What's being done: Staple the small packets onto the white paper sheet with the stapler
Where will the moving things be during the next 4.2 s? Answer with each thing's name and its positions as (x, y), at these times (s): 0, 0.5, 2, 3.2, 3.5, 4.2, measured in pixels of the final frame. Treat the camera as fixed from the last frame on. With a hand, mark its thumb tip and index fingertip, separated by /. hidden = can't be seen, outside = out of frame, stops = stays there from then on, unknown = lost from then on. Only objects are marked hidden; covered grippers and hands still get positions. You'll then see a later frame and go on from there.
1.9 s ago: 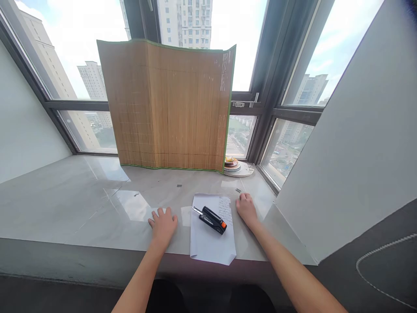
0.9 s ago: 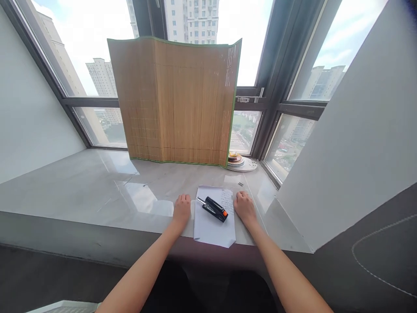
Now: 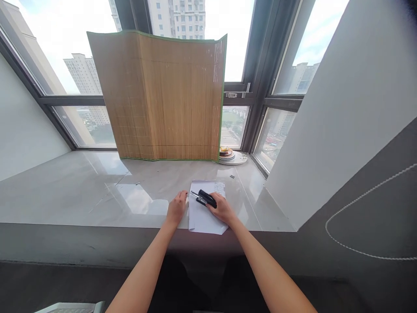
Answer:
black stapler with orange button: (207, 199) (206, 202) (210, 203) (217, 201) (244, 208) (233, 203)
left hand: (186, 196)/(187, 197) (189, 199)/(191, 198) (194, 204)/(197, 205) (197, 207)/(199, 202) (199, 212)/(200, 208) (225, 224)/(226, 211)
right hand: (208, 205)/(208, 200) (209, 206)/(207, 202) (211, 205)/(209, 199) (218, 205)/(217, 197) (243, 209)/(241, 202) (236, 205)/(228, 196)

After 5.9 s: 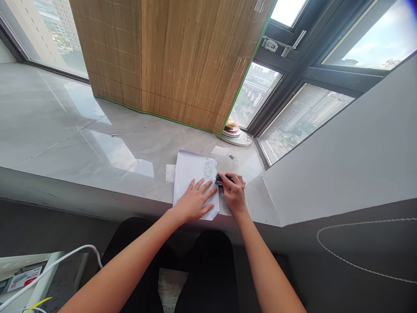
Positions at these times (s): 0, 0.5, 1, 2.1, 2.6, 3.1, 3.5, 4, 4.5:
black stapler with orange button: (223, 180) (223, 181) (240, 181) (225, 180) (157, 170) stops
white paper sheet: (196, 184) (196, 184) (196, 184) (213, 186) (225, 188) (194, 183) (158, 178) (168, 183) (200, 187)
left hand: (213, 205)/(217, 189) (213, 204)/(217, 189) (212, 202)/(216, 188) (151, 162)/(147, 155) (151, 163)/(147, 155) (149, 161)/(146, 156) (118, 157)/(120, 150) (112, 158)/(113, 152) (139, 165)/(150, 161)
right hand: (223, 181)/(218, 174) (223, 184)/(214, 177) (235, 180)/(232, 170) (216, 181)/(216, 176) (240, 166)/(235, 162) (200, 155)/(205, 148) (165, 148)/(170, 142) (174, 161)/(164, 158) (207, 167)/(201, 167)

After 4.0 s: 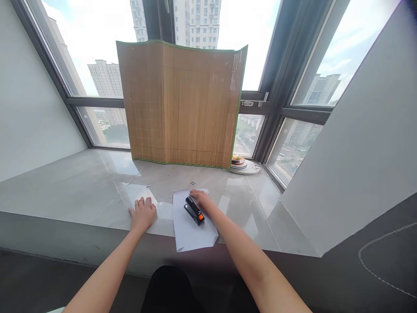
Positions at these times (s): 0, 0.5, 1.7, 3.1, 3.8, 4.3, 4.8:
black stapler with orange button: (194, 210) (194, 210) (230, 212) (223, 212) (205, 224) (221, 210) (227, 210)
white paper sheet: (194, 221) (224, 221) (222, 218) stops
small staple strips: hidden hidden hidden hidden hidden (188, 210) (203, 214)
left hand: (151, 204)/(150, 200) (170, 207)/(178, 202) (208, 217)/(207, 209) (207, 211)/(205, 206) (190, 205)/(196, 202) (192, 209)/(190, 203) (211, 209)/(213, 208)
right hand: (196, 199)/(188, 198) (225, 200)/(220, 201) (230, 212)/(228, 202) (224, 212)/(224, 201) (210, 227)/(202, 223) (221, 213)/(224, 211) (213, 220)/(210, 220)

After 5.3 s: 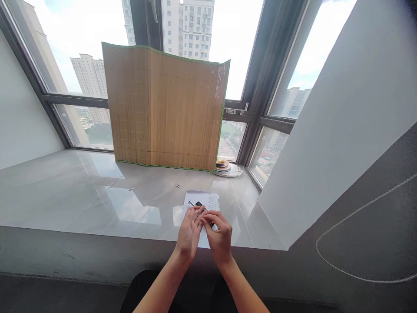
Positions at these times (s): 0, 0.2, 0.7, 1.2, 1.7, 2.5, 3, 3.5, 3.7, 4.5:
black stapler with orange button: (199, 206) (199, 206) (199, 206) (199, 206) (199, 206) (207, 215) (206, 216) (207, 219) (208, 219) (218, 219)
small staple strips: (199, 217) (220, 210) (223, 190) stops
small staple strips: (178, 185) (178, 185) (178, 185) (178, 185) (178, 185) (181, 197) (184, 207) hidden hidden hidden
left hand: (194, 208)/(198, 208) (179, 215)/(179, 207) (171, 219)/(166, 211) (171, 215)/(167, 211) (177, 193)/(180, 187) (178, 209)/(182, 208) (182, 208)/(186, 207) (188, 216)/(192, 216) (189, 216)/(192, 216) (191, 220)/(194, 221)
right hand: (204, 217)/(201, 218) (221, 207)/(222, 214) (224, 189)/(224, 192) (226, 206)/(225, 210) (225, 207)/(224, 212) (208, 214)/(211, 206) (207, 219)/(204, 212) (208, 222)/(205, 214) (208, 222)/(205, 213) (214, 218)/(211, 211)

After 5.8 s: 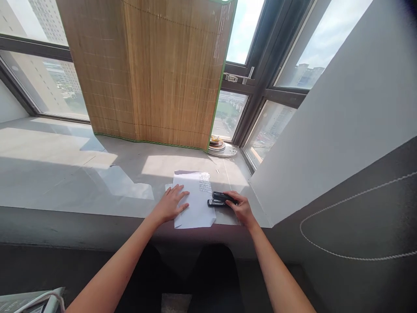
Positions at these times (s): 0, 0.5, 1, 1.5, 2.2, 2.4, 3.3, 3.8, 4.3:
black stapler with orange button: (222, 200) (219, 204) (218, 198) (215, 193) (213, 193) (213, 193) (221, 190) (216, 190) (208, 191)
white paper sheet: (194, 200) (192, 198) (194, 203) (193, 202) (193, 202) (193, 202) (193, 202) (193, 202) (211, 205)
left hand: (186, 204)/(188, 194) (179, 198)/(183, 192) (205, 216)/(210, 203) (202, 217)/(212, 203) (202, 215)/(212, 202) (202, 215)/(212, 202) (203, 216)/(209, 202) (163, 187)/(167, 181) (150, 186)/(153, 181)
right hand: (226, 200)/(223, 194) (224, 204)/(218, 198) (222, 199)/(215, 190) (219, 194)/(213, 185) (218, 194)/(211, 187) (219, 195)/(210, 187) (227, 194)/(223, 181) (216, 191)/(217, 181) (208, 192)/(210, 184)

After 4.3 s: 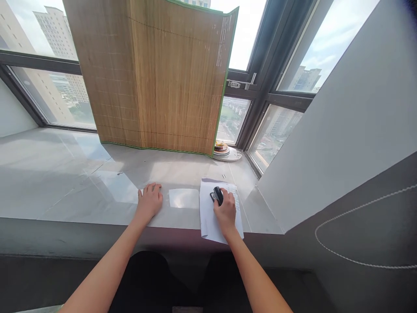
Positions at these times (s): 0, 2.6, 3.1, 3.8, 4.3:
white paper sheet: (221, 211) (220, 208) (220, 208) (215, 207) (212, 210)
right hand: (217, 197)/(218, 189) (219, 182)/(221, 175) (219, 182)/(221, 175) (215, 180)/(213, 175) (211, 201)/(210, 195)

